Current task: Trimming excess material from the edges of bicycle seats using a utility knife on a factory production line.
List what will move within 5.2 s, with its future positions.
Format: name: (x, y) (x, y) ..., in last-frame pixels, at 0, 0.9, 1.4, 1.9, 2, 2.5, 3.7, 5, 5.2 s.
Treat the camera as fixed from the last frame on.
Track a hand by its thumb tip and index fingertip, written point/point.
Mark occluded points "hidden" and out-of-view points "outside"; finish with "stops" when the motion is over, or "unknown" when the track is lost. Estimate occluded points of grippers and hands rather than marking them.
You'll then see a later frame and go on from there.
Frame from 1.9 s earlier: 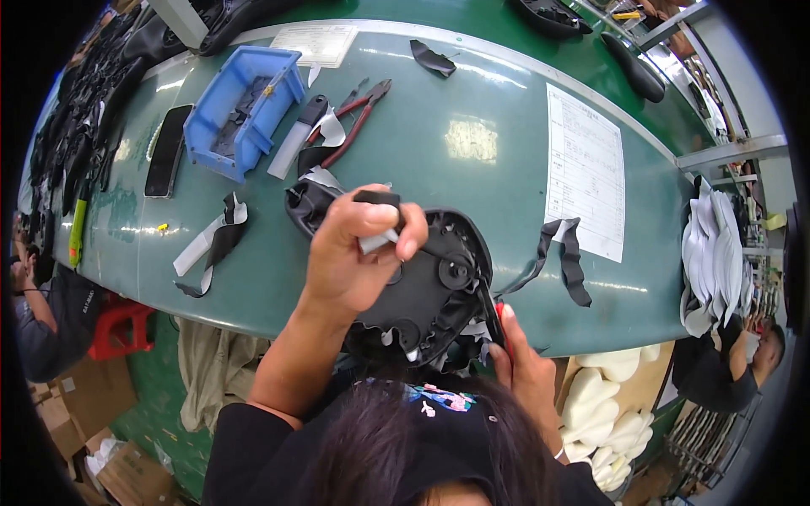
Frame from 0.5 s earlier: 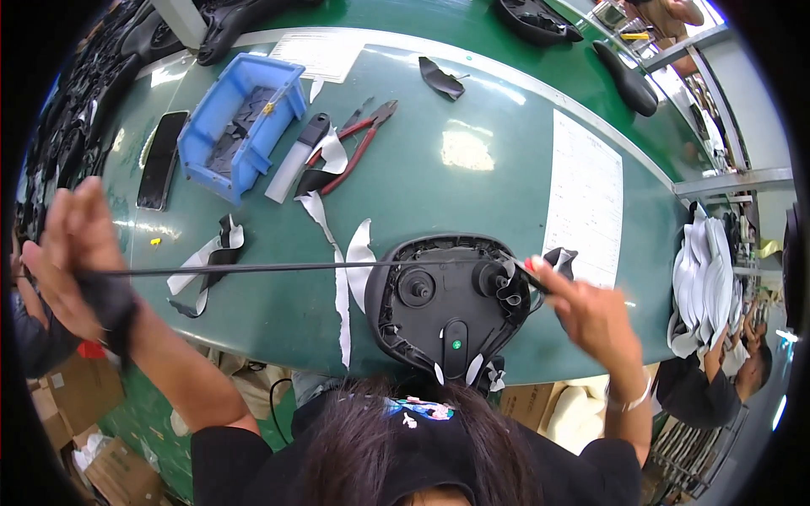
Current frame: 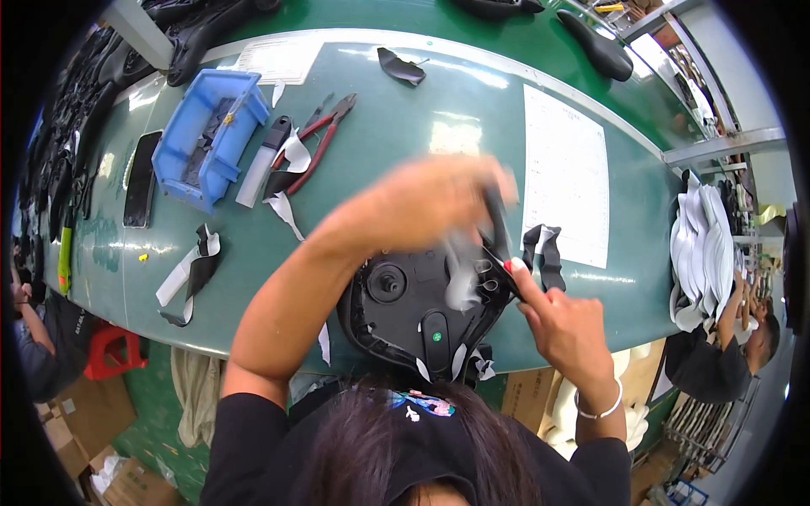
red utility knife: (509, 275) (566, 152) (489, 3) (618, 37) outside outside (576, 80) (442, 328) (514, 265)
black bicycle seat: (420, 304) (422, 209) outside stops
black bicycle seat: (497, 6) (497, 6) outside (571, 136) stops
black bicycle seat: hidden outside outside outside outside outside (485, 12) (496, 57) (496, 57)
black bicycle seat: (599, 49) (599, 49) (599, 49) (599, 49) (599, 49) (599, 49) (599, 49) (396, 207) (368, 244)
small black vinyl scrap: (401, 67) (401, 67) (401, 67) (484, 143) (488, 160) hidden (474, 174) stops
long black and white trim strip: (481, 234) (321, 264) (349, 174) stops
left hand: (485, 215)/(485, 221) (395, 143)/(387, 156) (423, 41)/(415, 37) (480, 141)/(467, 125) (478, 149)/(469, 136) (469, 150)/(468, 148) (431, 128)/(406, 105) (361, 148)/(382, 151) (350, 178)/(357, 168)
right hand: (527, 314)/(520, 268) (539, 172)/(545, 153) outside (596, 40)/(586, 29) outside outside (564, 76)/(547, 64) (449, 324)/(438, 304) (492, 279)/(507, 246)

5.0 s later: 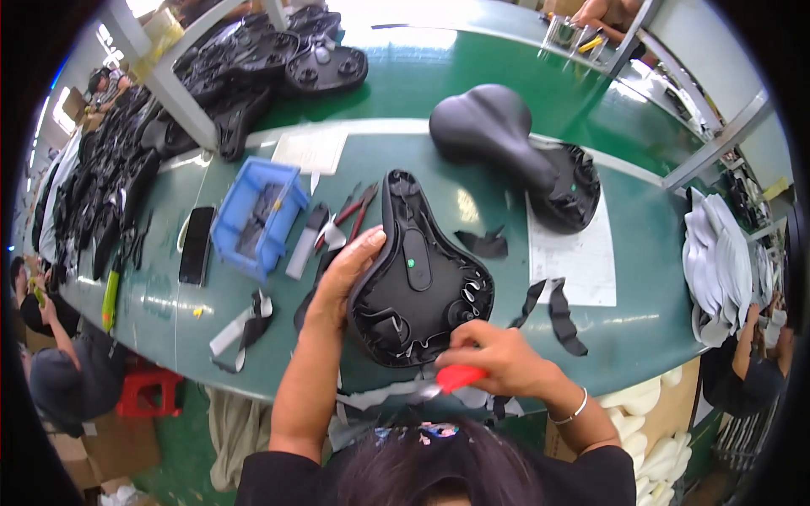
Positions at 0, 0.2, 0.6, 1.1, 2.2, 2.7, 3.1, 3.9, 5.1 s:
red utility knife: (458, 377) (516, 319) (499, 319) (510, 336) (468, 364) (465, 343) (462, 329) (459, 342) (508, 329)
black bicycle seat: (415, 281) (394, 314) (391, 312) (369, 359) (364, 365) (351, 359) (344, 362) (347, 344) (404, 362)
long black and white trim strip: hidden hidden hidden hidden (325, 321) (316, 282) (314, 315) (336, 256) (447, 305)
left hand: (382, 236)/(400, 236) (375, 260)/(381, 251) (399, 253)/(395, 249) (350, 309)/(343, 295) (377, 291)/(389, 309) (323, 262)/(336, 289) (356, 275)/(393, 289) (370, 247)/(359, 272) (446, 281)/(454, 279)
right hand: (464, 374)/(453, 357) (499, 333)/(510, 304) (502, 339)/(478, 306) (475, 359)/(502, 314) (475, 383)/(466, 345) (477, 364)/(463, 328) (473, 344)/(459, 306) (475, 360)/(461, 322) (522, 357)/(504, 319)

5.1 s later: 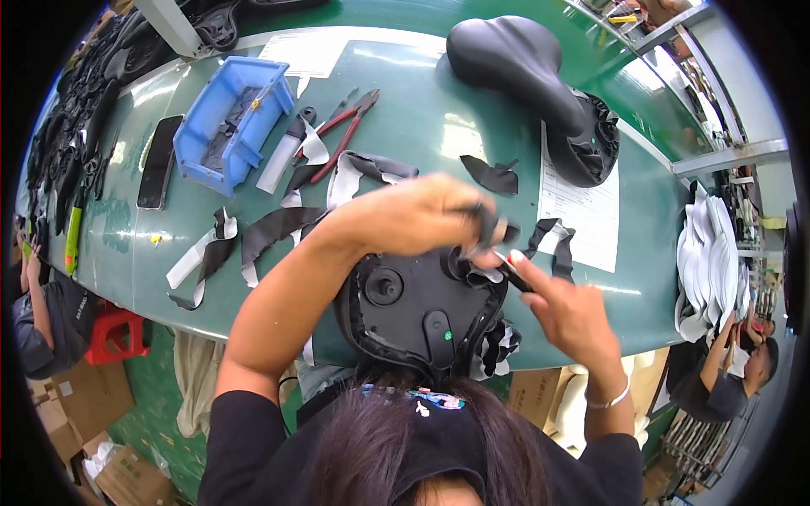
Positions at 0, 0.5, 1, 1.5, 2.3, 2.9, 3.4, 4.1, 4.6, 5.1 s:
red utility knife: (518, 273) (552, 302) (596, 148) (528, 242) (481, 274) (498, 212) (472, 271) (460, 236) (463, 223) (511, 277)
black bicycle seat: (513, 63) (513, 63) (520, 60) (442, 116) (368, 244) (361, 291) (371, 314) (375, 262) (395, 304) (416, 291)
black bicycle seat: (420, 304) (411, 310) outside stops
bent black vinyl strip: (554, 240) (554, 240) (546, 273) hidden hidden hidden hidden hidden hidden hidden
long black and white trim strip: (487, 230) (406, 243) (488, 328) (471, 339) stops
long black and white trim strip: hidden hidden hidden hidden hidden (459, 248) (413, 252) (387, 179) (320, 249) (398, 260)
left hand: (463, 204)/(472, 203) (403, 236)/(387, 223) (506, 288)/(509, 262) (428, 141)/(410, 96) (354, 155)/(349, 161) (293, 245)/(261, 228) (424, 254)/(392, 257) (392, 170)/(373, 178) (284, 260)/(345, 288) (416, 226)/(397, 211)
right hand: (527, 307)/(517, 260) (531, 313)/(548, 284) (593, 130)/(598, 116) (485, 254)/(488, 207) (490, 302)/(480, 259) (460, 231)/(473, 191) (486, 291)/(477, 242) (469, 278)/(463, 231) (496, 231)/(461, 212) (533, 304)/(523, 261)

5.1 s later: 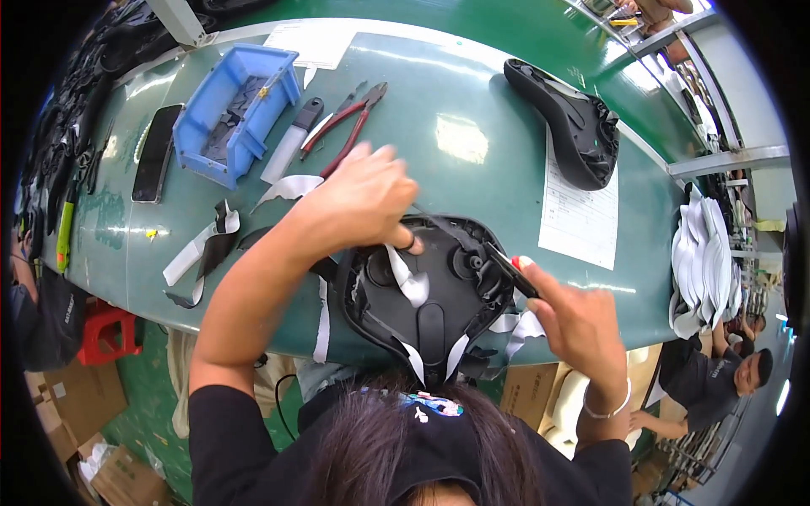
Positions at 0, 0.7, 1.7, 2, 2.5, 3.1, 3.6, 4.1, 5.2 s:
red utility knife: (520, 278) (527, 361) (493, 279) (517, 270) (470, 320) (518, 213) (528, 279) (486, 326) (509, 292)
black bicycle seat: (573, 126) (573, 126) (421, 225) (378, 240) (379, 260) (383, 289) (391, 304) (405, 305) (407, 314)
black bicycle seat: (424, 291) outside stops
long black and white trim strip: (405, 259) (279, 250) (427, 385) (427, 385) (427, 385) hidden hidden hidden hidden
long black and white trim strip: hidden hidden hidden hidden hidden (486, 239) (427, 265) (342, 216) (77, 326)
left hand: (423, 224)/(403, 207) (355, 179)/(340, 149) (377, 168)/(377, 167) (373, 153)/(366, 147) (364, 190)/(352, 179) (316, 260)/(265, 235) (452, 267)/(417, 268) (311, 162)/(325, 193) unknown
right hand: (541, 306)/(534, 262) (524, 371)/(537, 336) (481, 281)/(495, 253) (502, 283)/(526, 242) (461, 344)/(481, 302) (516, 214)/(511, 187) (512, 298)/(527, 252) (486, 351)/(494, 307) (528, 316)/(512, 276)

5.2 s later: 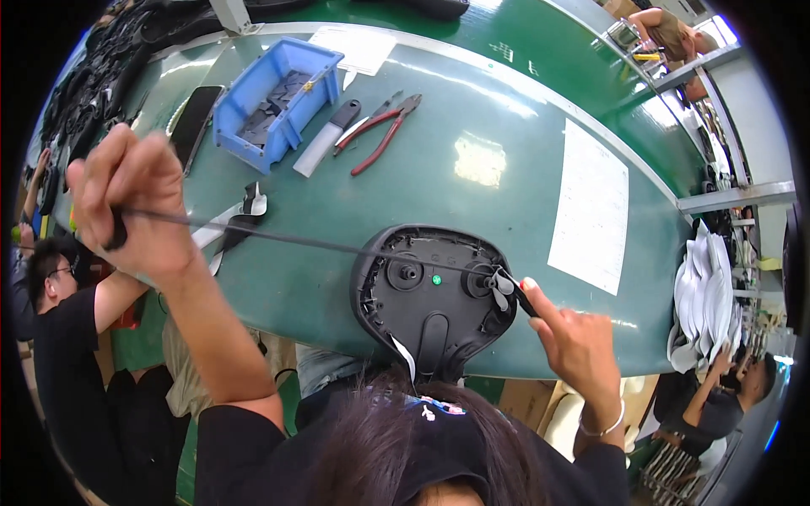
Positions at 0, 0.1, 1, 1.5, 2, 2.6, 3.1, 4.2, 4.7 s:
red utility knife: (523, 299) (523, 290) (476, 389) (553, 189) (503, 335) (613, 133) (390, 304) (302, 223) (369, 209)
black bicycle seat: (433, 297) (430, 298) (484, 326) (458, 275) (433, 283) (504, 97) (462, 33) stops
translucent blade case: (215, 226) (215, 226) (215, 226) (215, 226) (215, 226) (215, 226) (215, 226) (215, 226) (244, 217)
small black blade slider: hidden hidden hidden hidden hidden hidden hidden (403, 277) (402, 249)
long black and white trim strip: (127, 225) (399, 204) (236, 305) (395, 222) (267, 164) (462, 346) (501, 321) stops
left hand: (71, 172)/(95, 243) (372, 197)/(384, 171) (128, 74)/(261, 89) (429, 263)/(386, 206) (249, 165)/(274, 178) (412, 371)/(417, 347) (361, 227)/(401, 256) (270, 167)/(296, 201) (243, 210)/(232, 197)
right hand: (537, 324)/(527, 283) (538, 315)/(531, 270) (474, 409)/(492, 373) (524, 208)/(558, 176) (501, 361)/(512, 318) (624, 110)/(609, 118) (392, 252)/(377, 274) (397, 263)/(392, 255) (337, 62)/(334, 41)

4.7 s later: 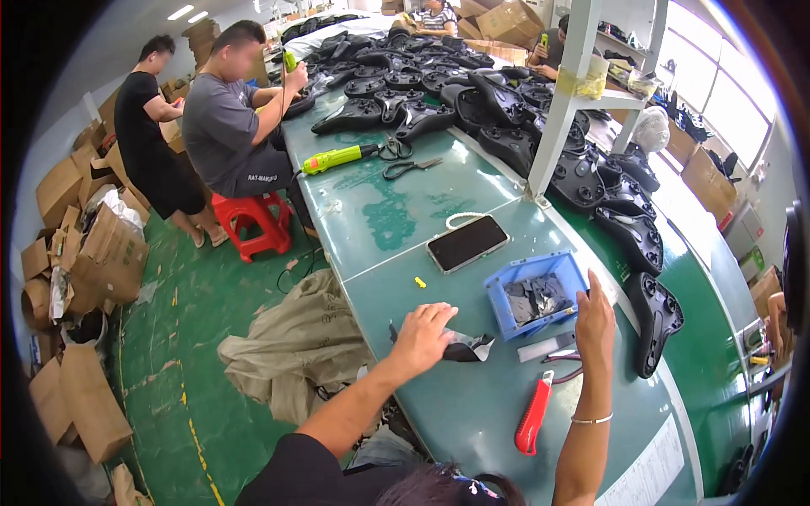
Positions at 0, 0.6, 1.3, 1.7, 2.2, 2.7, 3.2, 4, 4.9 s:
red utility knife: (534, 415) (534, 415) (534, 415) (534, 415) (534, 415) (534, 415) (534, 415) (527, 403) (519, 397)
translucent blade case: (453, 338) (495, 387) (492, 458) (515, 457) (506, 363) (473, 334) stops
long steel knife blade: hidden hidden hidden hidden (570, 446) (527, 410) (537, 424) (573, 430) (522, 453)
small black blade slider: (533, 438) (555, 418) (528, 468) (550, 475) (542, 472) (534, 469) (526, 466) (549, 466) (522, 490)
left hand: (450, 329)/(451, 314) (485, 397)/(494, 376) (496, 471)/(494, 460) (518, 469)/(514, 455) (519, 387)/(510, 367) (542, 430)/(544, 428) (547, 446)/(547, 448) (530, 415)/(523, 380) (514, 360)/(530, 372)
right hand: (583, 294)/(590, 275) (539, 411)/(543, 403) (510, 467)/(515, 465) (532, 467)/(538, 468) (591, 462)/(585, 468) (540, 449)/(533, 443) (520, 462)/(517, 455) (566, 456)/(546, 457) (532, 480)/(509, 489)

